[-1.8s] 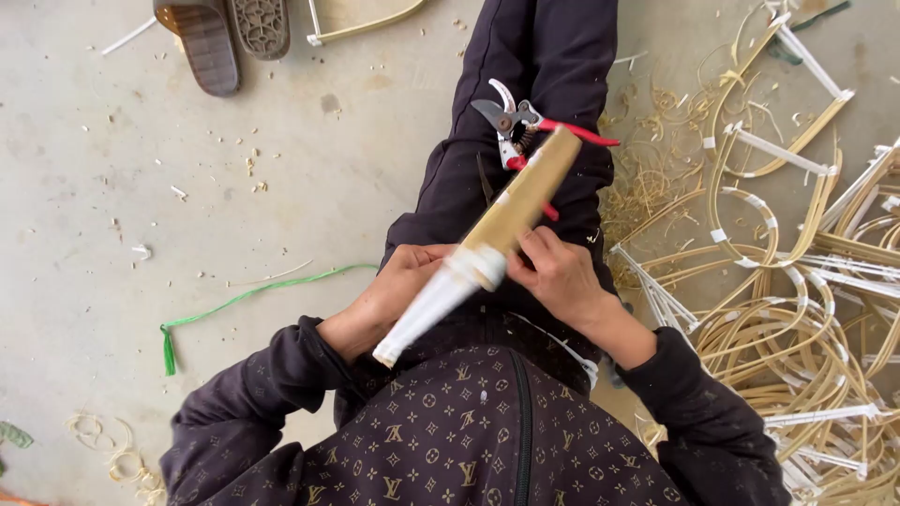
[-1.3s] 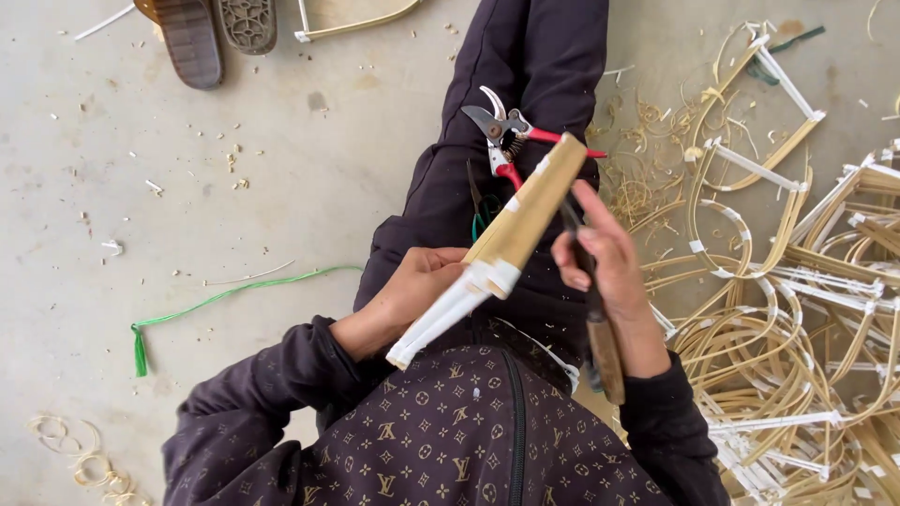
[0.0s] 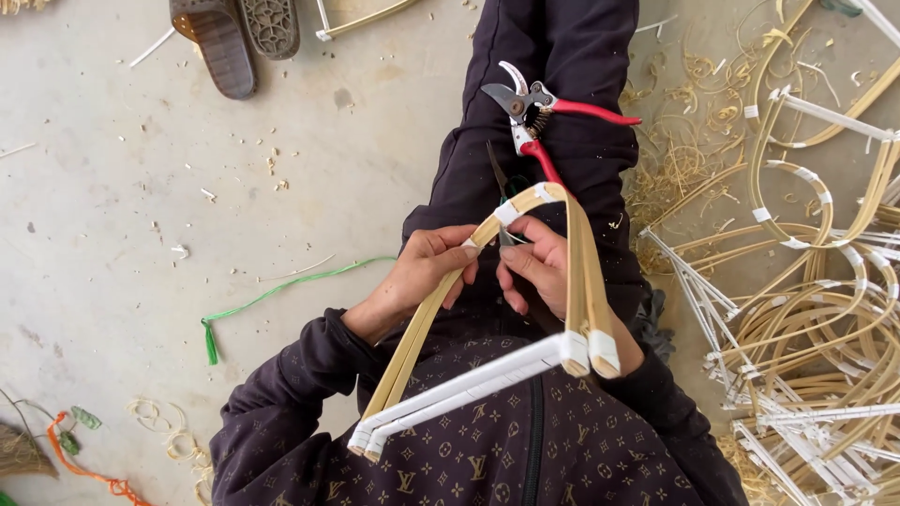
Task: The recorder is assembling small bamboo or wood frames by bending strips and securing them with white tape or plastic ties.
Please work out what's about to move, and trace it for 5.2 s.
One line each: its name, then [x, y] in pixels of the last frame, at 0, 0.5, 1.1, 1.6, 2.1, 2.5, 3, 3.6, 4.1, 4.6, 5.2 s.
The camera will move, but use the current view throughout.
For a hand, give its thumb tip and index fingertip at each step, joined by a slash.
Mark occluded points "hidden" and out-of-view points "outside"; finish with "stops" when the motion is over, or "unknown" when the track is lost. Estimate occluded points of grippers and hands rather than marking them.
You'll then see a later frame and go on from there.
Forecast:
U-shaped bamboo frame with white crossbar: [492, 309] [482, 308] [489, 321] [496, 319] [495, 323] [494, 323] [544, 337] [577, 342] [577, 351] [578, 347] [597, 341]
knife with wooden handle: [541, 306] [540, 304] [538, 313] [536, 313] [537, 315] [538, 316] [563, 304] [572, 305] [575, 310] [587, 300] [576, 309]
left hand: [472, 249]/[493, 233] [472, 252]/[495, 238] [467, 260]/[488, 245] [473, 256]/[492, 241] [473, 257]/[492, 243] [476, 256]/[496, 248] [491, 249]/[512, 244] [505, 250]/[526, 249] [501, 253]/[532, 249] [503, 251]/[530, 249] [498, 253]/[531, 240]
right hand: [507, 249]/[493, 228] [506, 248]/[490, 234] [503, 259]/[491, 248] [504, 257]/[493, 239] [505, 258]/[495, 243] [506, 259]/[494, 240] [529, 251]/[515, 242] [527, 258]/[518, 232] [527, 270]/[524, 234] [545, 253]/[531, 232] [527, 257]/[520, 227]

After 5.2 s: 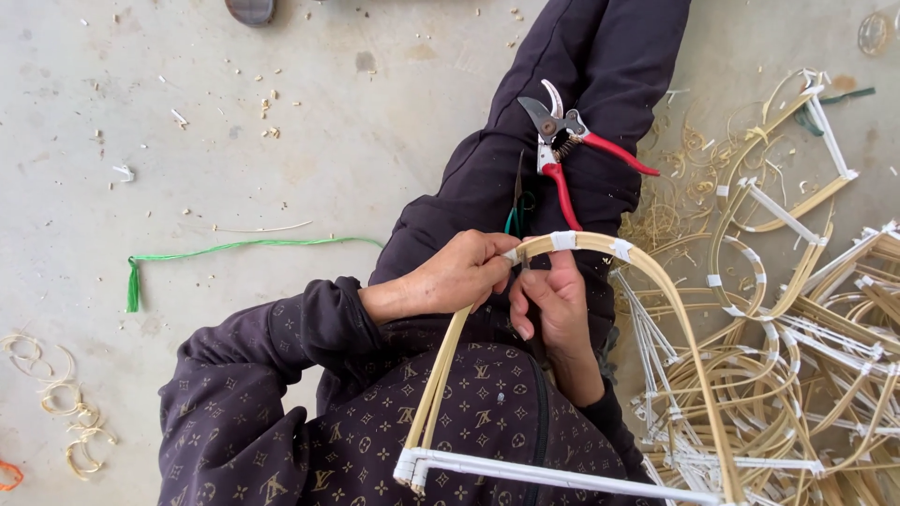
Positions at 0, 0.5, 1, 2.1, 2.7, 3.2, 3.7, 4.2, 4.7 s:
U-shaped bamboo frame with white crossbar: [565, 363] [552, 299] [565, 215] outside outside outside outside outside hidden
U-shaped bamboo frame with white crossbar: [766, 250] [766, 250] [766, 250] [766, 250] [766, 250] [766, 250] [766, 250] [766, 250] [729, 267]
knife with wooden handle: [539, 330] [545, 302] [525, 333] [474, 263] [489, 265] stops
left hand: [505, 260]/[535, 256] [476, 259]/[503, 258] [488, 247]/[501, 241] [449, 12]/[464, 16] [579, 49]/[568, 92] unknown
right hand: [529, 271]/[525, 241] [542, 244]/[543, 212] [509, 267]/[509, 228] [477, 273]/[476, 230] [522, 248]/[526, 206] [557, 187]/[560, 151] [561, 158]/[560, 129] [659, 142]/[664, 114] [716, 176]/[732, 181]

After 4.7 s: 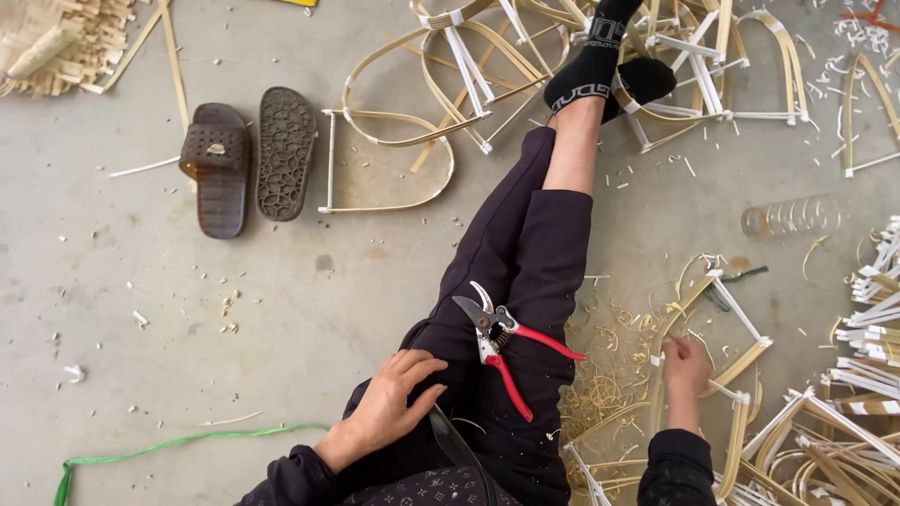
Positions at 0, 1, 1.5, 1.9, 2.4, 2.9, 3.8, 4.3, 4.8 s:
U-shaped bamboo frame with white crossbar: [699, 429] [747, 431] [561, 402] [472, 377] [431, 446] [462, 436] [481, 492] outside outside
red-handled pruning shears: [501, 337] [501, 337] [501, 337] [516, 335] [551, 327] [616, 369] [571, 377] [551, 412] [531, 425]
left hand: [439, 391]/[442, 365] [523, 363]/[538, 335] [554, 318]/[567, 290] [493, 316]/[517, 309] [457, 344]/[474, 331] [449, 328]/[462, 313] [521, 384]/[543, 368] [497, 404]/[516, 385] [483, 406]/[508, 391]
right hand: [664, 340]/[680, 342] outside outside/[773, 458] [514, 365]/[538, 321] [547, 363]/[567, 303] [594, 376]/[621, 335] [537, 398]/[547, 345] [557, 426]/[574, 373] [535, 442]/[534, 382]

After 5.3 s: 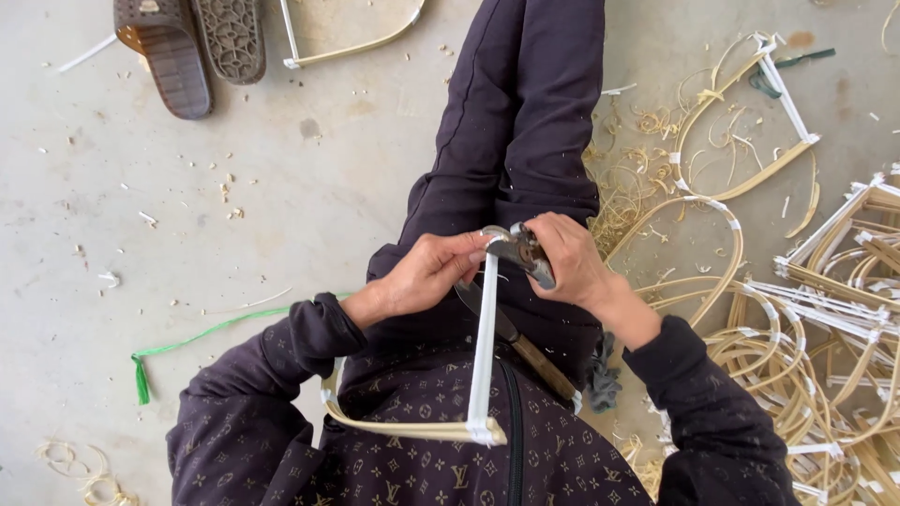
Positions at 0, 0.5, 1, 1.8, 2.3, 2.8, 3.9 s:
U-shaped bamboo frame with white crossbar: [419, 358] [453, 153] [565, 199] [591, 149] [516, 163] [436, 213] outside
U-shaped bamboo frame with white crossbar: [745, 126] [745, 126] [745, 126] [745, 126] [745, 126] [745, 126] [749, 146]
red-handled pruning shears: [532, 256] [499, 211] stops
left hand: [478, 256]/[503, 237] [324, 109]/[306, 46] [491, 300]/[517, 217] [445, 195]/[438, 148] [489, 167]/[495, 130] [509, 183]/[523, 146] outside
right hand: [529, 253]/[528, 233] [525, 243]/[542, 153] [558, 203]/[554, 171] [632, 242]/[662, 205] [567, 287]/[579, 261] [510, 335]/[518, 318] [643, 160]/[658, 152]

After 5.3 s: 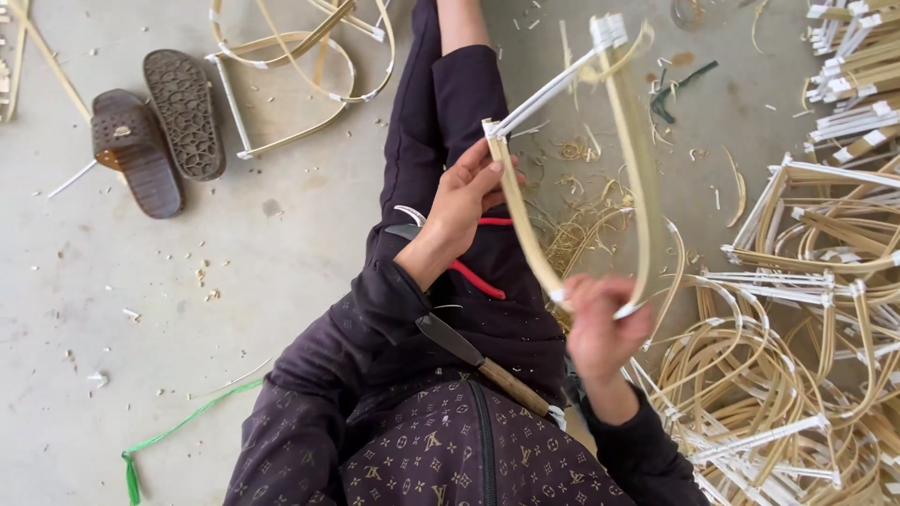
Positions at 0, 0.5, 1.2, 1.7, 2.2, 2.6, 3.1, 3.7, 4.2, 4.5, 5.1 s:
U-shaped bamboo frame with white crossbar: [577, 169] [454, 271] [385, 302] [387, 396] [384, 399] [375, 387] [368, 383] [371, 375] [380, 379] [370, 372] [389, 389]
red-handled pruning shears: [443, 242] [443, 242] [443, 242] [441, 237] [500, 216] [497, 260] [524, 256] [526, 245] [521, 249] [535, 248] [493, 266]
left hand: [498, 163]/[504, 138] [473, 198]/[484, 174] [417, 203]/[435, 182] [421, 289]/[441, 267] [402, 280]/[421, 260] [410, 262]/[427, 240] [420, 265]/[438, 248] [422, 265]/[441, 251] [425, 266]/[443, 248] [425, 270]/[442, 252] [432, 267]/[450, 249]
right hand: [591, 300]/[592, 294] [504, 250]/[543, 188] [497, 249]/[502, 206] [457, 273]/[446, 212] [496, 238]/[481, 205] [485, 271]/[480, 259] [495, 278]/[486, 270] [490, 268]/[482, 262] [491, 271]/[479, 268] [495, 272]/[484, 267] [494, 278]/[481, 264]

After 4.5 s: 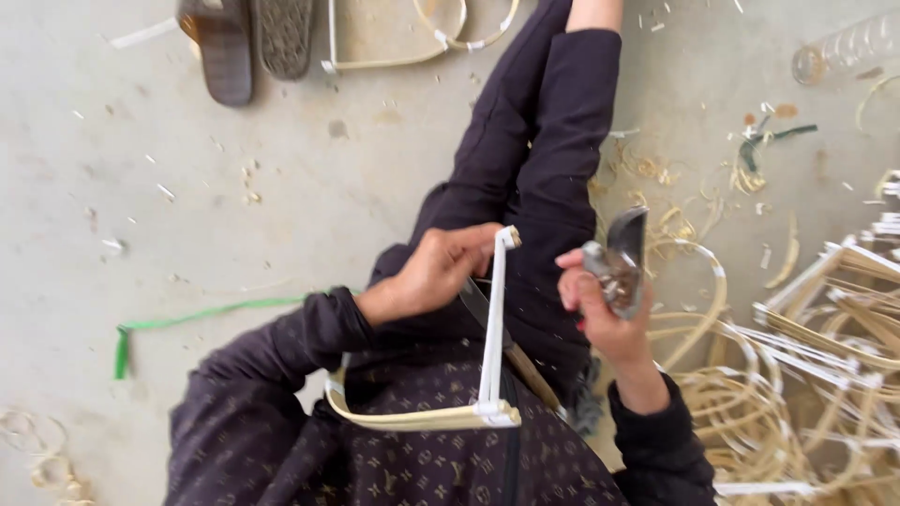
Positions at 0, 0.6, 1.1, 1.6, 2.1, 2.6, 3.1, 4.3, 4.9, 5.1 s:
U-shaped bamboo frame with white crossbar: [429, 344] [441, 361] [426, 367] [485, 324] [429, 376] [419, 367] [305, 294] [313, 215] [429, 319] [448, 338]
red-handled pruning shears: [619, 273] [564, 276] [555, 255] [525, 229] [525, 229] [525, 229] [534, 222] [584, 225] [579, 250] [556, 258]
left hand: [491, 255]/[513, 243] [498, 255]/[522, 242] [467, 270]/[487, 262] [481, 319]/[492, 315] [485, 338]/[492, 332] [474, 332]/[479, 329] [290, 194]/[273, 144] [354, 115]/[373, 114] [479, 223]/[499, 207] [503, 234]/[524, 220]
right hand: [564, 281]/[551, 272] [557, 286]/[549, 268] [530, 264]/[541, 223] [518, 274]/[511, 257] [502, 324]/[510, 330] [488, 324]/[505, 332] [536, 236]/[548, 198] [566, 237]/[574, 202] [559, 266]/[562, 227] [551, 271]/[558, 222]

